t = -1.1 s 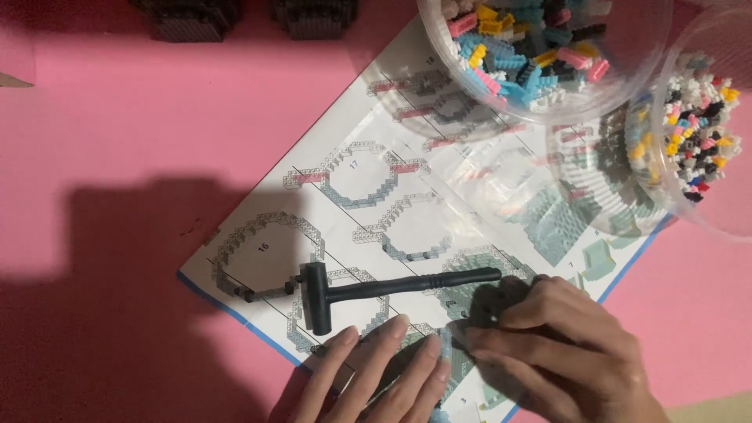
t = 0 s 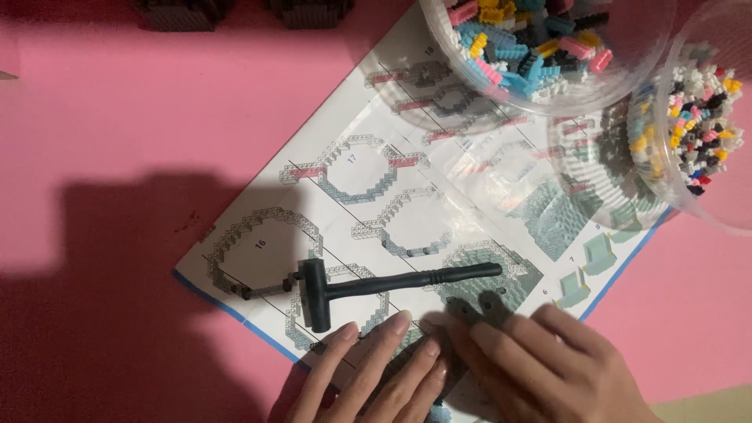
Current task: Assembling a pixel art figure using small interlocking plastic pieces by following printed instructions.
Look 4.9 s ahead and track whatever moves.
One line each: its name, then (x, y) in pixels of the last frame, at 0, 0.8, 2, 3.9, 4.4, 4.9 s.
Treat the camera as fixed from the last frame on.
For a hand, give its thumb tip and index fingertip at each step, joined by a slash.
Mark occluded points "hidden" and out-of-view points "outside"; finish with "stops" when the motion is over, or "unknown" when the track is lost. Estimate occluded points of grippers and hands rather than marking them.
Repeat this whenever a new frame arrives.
light blue and black brick assembly: (444, 388) (445, 349) (495, 331) hidden hidden (486, 329)
left hand: (427, 401)/(441, 358) (423, 386)/(445, 357) (427, 344)/(446, 336) unknown
right hand: (473, 349)/(472, 327) (465, 382)/(472, 392) outside outside outside (649, 9)/outside

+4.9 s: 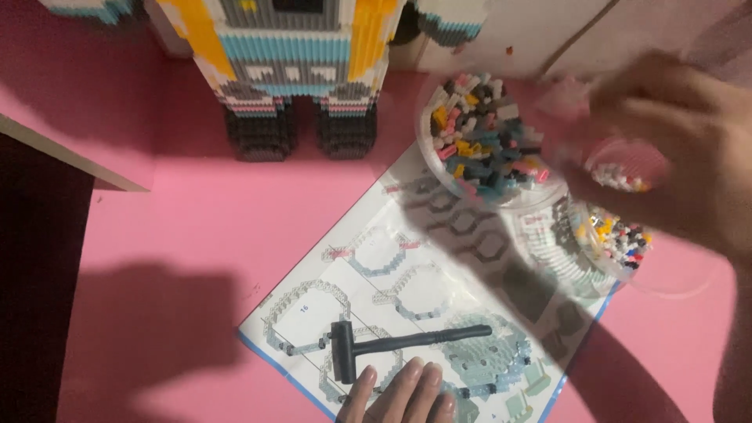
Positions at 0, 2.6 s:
left hand: (447, 404)/(449, 391) (403, 400)/(420, 391)
right hand: (555, 163)/(555, 142) (443, 403)/(437, 384)

